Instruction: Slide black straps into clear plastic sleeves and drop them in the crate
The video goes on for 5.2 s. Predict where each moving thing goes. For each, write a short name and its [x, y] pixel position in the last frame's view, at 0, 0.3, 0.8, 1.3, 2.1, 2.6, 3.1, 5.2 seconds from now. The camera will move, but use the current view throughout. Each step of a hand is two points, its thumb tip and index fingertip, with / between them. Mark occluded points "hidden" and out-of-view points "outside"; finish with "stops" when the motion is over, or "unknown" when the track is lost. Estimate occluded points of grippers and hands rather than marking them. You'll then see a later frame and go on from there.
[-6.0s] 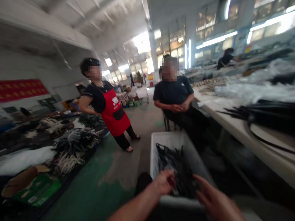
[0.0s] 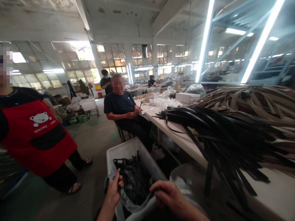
black strap in clear sleeve: [134, 207] outside [137, 197] [133, 191] [145, 195] outside hidden hidden
left hand: [120, 171]/[120, 171] [131, 184]/[133, 181] [133, 204]/[137, 194] [123, 174]/[127, 177] [150, 208]/outside [133, 208]/[133, 208] [121, 169]/[118, 164] unknown
right hand: [154, 193]/[150, 194] [147, 178]/[144, 182] [133, 182]/[131, 187] [136, 193]/[133, 198] [143, 179]/[140, 184] [174, 196]/[169, 197] outside/[169, 217] unknown

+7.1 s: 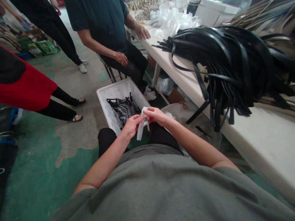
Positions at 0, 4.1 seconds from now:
clear plastic sleeve: [142, 122] [142, 102]
left hand: [145, 117]/[142, 119] [147, 100]/[149, 99]
right hand: [142, 111]/[143, 114] outside/[236, 5]

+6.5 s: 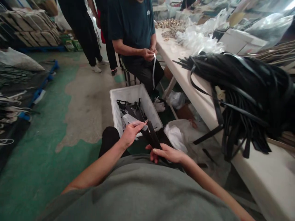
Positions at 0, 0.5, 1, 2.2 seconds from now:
clear plastic sleeve: [134, 122] [138, 124] stops
handful of black straps: [153, 138] [159, 133] [165, 128] [160, 128]
left hand: [144, 124]/[145, 125] [148, 129]/[149, 129] [145, 124]/[144, 126] [144, 123]/[145, 124]
right hand: [153, 149]/[147, 150] [158, 139]/[153, 143] [162, 134]/[164, 138] [162, 137]/[166, 141]

